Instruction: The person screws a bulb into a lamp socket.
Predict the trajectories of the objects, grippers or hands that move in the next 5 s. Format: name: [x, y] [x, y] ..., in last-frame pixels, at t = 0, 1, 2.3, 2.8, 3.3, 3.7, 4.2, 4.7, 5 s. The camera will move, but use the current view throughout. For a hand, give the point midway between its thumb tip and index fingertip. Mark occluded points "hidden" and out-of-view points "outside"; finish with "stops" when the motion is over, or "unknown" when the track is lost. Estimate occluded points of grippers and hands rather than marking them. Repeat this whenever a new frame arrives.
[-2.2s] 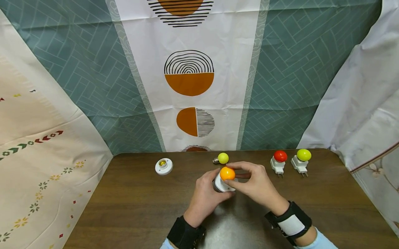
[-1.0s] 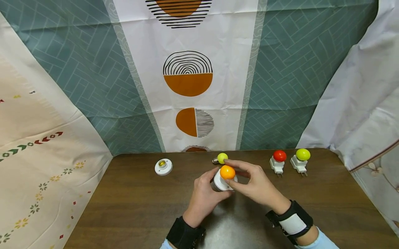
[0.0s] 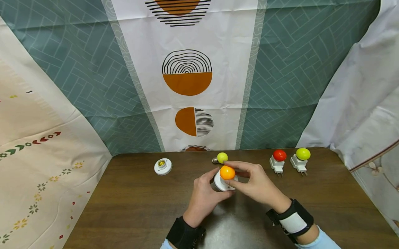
orange bulb: [228, 173] [229, 174] [229, 171] [226, 170] [228, 173] [229, 175] [231, 177] [240, 178] [255, 176]
large round white lamp socket: [224, 183] [226, 185] [226, 182] [225, 181] [226, 183] [228, 185] [229, 187] [238, 187] [253, 185]
left hand: [226, 180] [225, 183] [225, 180] [223, 178] [223, 180] [225, 183] [226, 184] [218, 180] [212, 176]
right hand: [224, 174] [225, 175] [227, 172] [232, 175] [228, 182] [227, 186] [227, 187] [238, 188] [253, 186]

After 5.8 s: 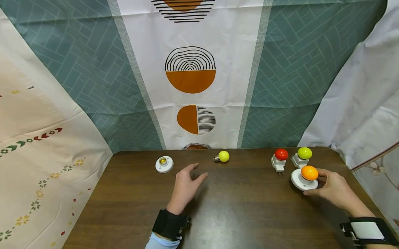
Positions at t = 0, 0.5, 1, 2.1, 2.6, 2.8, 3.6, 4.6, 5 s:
orange bulb: [309, 173] [317, 172] [321, 175] [324, 180] stops
large round white lamp socket: [304, 181] [312, 180] [315, 183] [316, 187] stops
left hand: [201, 169] [200, 171] [201, 172] [199, 170] [193, 164] [192, 164] [170, 157] [166, 165] [169, 169]
right hand: [306, 183] [315, 183] [319, 186] [320, 178] [282, 165] [265, 167] [249, 171] stops

